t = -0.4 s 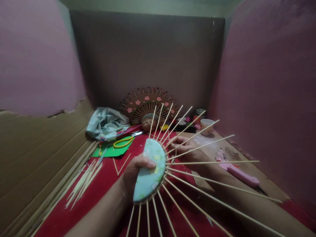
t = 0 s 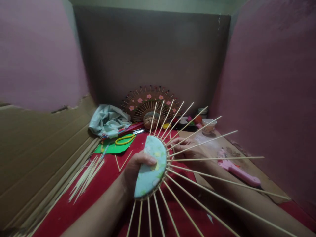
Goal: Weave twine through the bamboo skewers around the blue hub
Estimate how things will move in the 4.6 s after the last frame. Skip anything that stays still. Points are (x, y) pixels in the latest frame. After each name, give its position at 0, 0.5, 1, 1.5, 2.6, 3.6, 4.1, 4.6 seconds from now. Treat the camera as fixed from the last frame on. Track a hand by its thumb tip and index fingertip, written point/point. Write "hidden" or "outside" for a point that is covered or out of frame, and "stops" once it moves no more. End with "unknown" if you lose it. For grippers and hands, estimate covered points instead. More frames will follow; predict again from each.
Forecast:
blue semicircular hub with bamboo skewers: (153, 167) (155, 169) (156, 167) (154, 165) (178, 127) (178, 141) (176, 151) (177, 147)
twine strand: (170, 148) (170, 145) (169, 145) (173, 138) hidden hidden hidden (159, 153)
left hand: (155, 163)/(169, 150) (156, 167)/(169, 152) (156, 165)/(168, 156) (154, 163)/(164, 154) (162, 132)/(167, 133) unknown
right hand: (171, 144)/(170, 146) (168, 144)/(169, 144) (170, 139)/(171, 141) (177, 132)/(176, 134) (186, 127)/(180, 123) (180, 138)/(178, 132) (177, 144)/(174, 141) (180, 143)/(177, 140)

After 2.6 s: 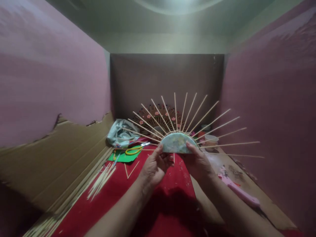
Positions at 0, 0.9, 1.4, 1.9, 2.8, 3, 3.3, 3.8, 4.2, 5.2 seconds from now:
blue semicircular hub with bamboo skewers: (178, 142) (178, 154) (176, 162) (177, 159) (180, 159) (180, 158) (184, 153) (188, 149) (185, 153) (188, 149)
twine strand: hidden hidden hidden (162, 164) (156, 161) (155, 161) (153, 160) (161, 167) (163, 173) (163, 163)
right hand: (185, 142)/(180, 139) (180, 152)/(179, 146) (177, 157)/(175, 154) (180, 156)/(177, 153) (181, 156)/(179, 153) (181, 154)/(179, 152) (183, 151)/(182, 148) (186, 147)/(186, 142) (184, 151)/(185, 147) (187, 147)/(187, 140)

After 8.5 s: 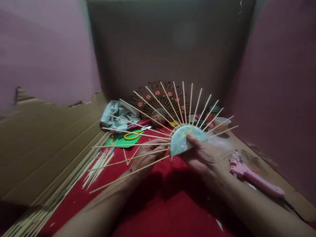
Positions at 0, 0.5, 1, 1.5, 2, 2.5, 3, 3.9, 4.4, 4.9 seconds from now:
blue semicircular hub with bamboo skewers: (185, 138) (185, 145) (190, 137) (193, 136) (195, 129) (199, 128) (195, 131) (198, 132) (200, 132) (197, 133)
twine strand: (164, 145) (166, 150) (169, 150) (158, 147) (152, 144) (153, 142) (170, 145) (160, 136) (161, 142) (169, 150)
left hand: (168, 147)/(172, 145) (166, 155)/(175, 149) (168, 151)/(170, 151) (140, 150)/(140, 153) (128, 146)/(125, 150) (98, 120)/(100, 120) (170, 160)/(165, 152) (145, 140)/(147, 139) (141, 142)/(144, 139) (150, 159)/(161, 148)
right hand: (186, 135)/(186, 130) (184, 143)/(185, 137) (181, 145)/(184, 132) (183, 142)/(187, 132) (182, 136)/(186, 127) (185, 134)/(188, 123) (181, 137)/(184, 129) (186, 136)/(192, 130) (188, 136)/(192, 128) (188, 140)/(188, 131)

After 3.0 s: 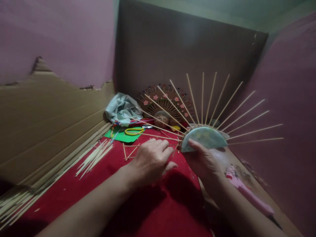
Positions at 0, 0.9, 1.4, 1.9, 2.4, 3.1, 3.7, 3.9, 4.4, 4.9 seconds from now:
blue semicircular hub with bamboo skewers: (203, 138) (206, 139) (208, 139) (206, 140) (203, 140) (213, 137) (217, 137) (217, 137) (197, 146) (200, 144)
twine strand: (177, 146) (168, 136) (167, 143) (177, 151) (169, 141) (171, 139) (167, 137) (168, 141) (176, 159) (176, 156)
left hand: (175, 161)/(171, 153) (154, 137)/(155, 137) (148, 138)/(150, 136) (158, 156)/(168, 147) (148, 143)/(147, 150) (149, 141)/(150, 142) (149, 139)/(148, 139) (152, 146)/(152, 146) (171, 157)/(171, 160) (169, 148)/(171, 142)
right hand: (190, 140)/(193, 134) (194, 141)/(199, 136) (196, 142)/(200, 134) (197, 144)/(196, 136) (194, 145)/(196, 136) (199, 140)/(200, 130) (201, 139)/(202, 127) (202, 140)/(202, 127) (193, 153)/(190, 146) (191, 151)/(193, 145)

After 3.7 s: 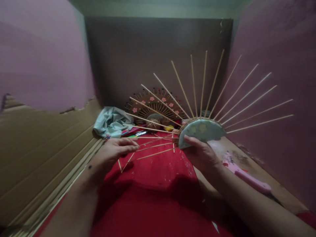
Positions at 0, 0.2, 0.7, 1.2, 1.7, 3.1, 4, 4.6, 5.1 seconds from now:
blue semicircular hub with bamboo skewers: (200, 130) (199, 131) (182, 144) (185, 142) (185, 142) (188, 139) (198, 130) (209, 126) (196, 127)
twine strand: (156, 141) (157, 144) (168, 160) (166, 157) (167, 155) (168, 158) (162, 150) (158, 140) (166, 137)
left hand: (138, 148)/(138, 148) (141, 153)/(142, 153) (163, 160)/(164, 162) (158, 152)/(161, 145) (165, 155)/(166, 161) (170, 157)/(170, 149) (141, 162)/(143, 164) (135, 148)/(138, 142) (164, 141)/(166, 144)
right hand: (185, 136)/(186, 124) (185, 137)/(185, 124) (179, 152)/(176, 145) (177, 150)/(179, 144) (179, 148)/(180, 140) (178, 147)/(181, 141) (185, 136)/(186, 133) (190, 130)/(192, 126) (176, 131)/(177, 128)

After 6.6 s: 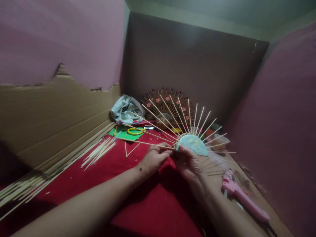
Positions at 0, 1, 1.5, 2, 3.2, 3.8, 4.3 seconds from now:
twine strand: (173, 149) (171, 149) (168, 147) (169, 151) (168, 143) (167, 146) (168, 146)
left hand: (174, 152)/(176, 153) (171, 147)/(167, 150) (165, 140)/(161, 142) (165, 157)/(159, 158) (167, 143)/(170, 144) (163, 141)/(165, 142) (166, 143)/(167, 144)
right hand: (179, 148)/(182, 146) (177, 150)/(177, 147) (175, 151)/(177, 149) (178, 147)/(180, 146) (172, 152)/(174, 147) (171, 154)/(174, 152) (168, 157)/(174, 152)

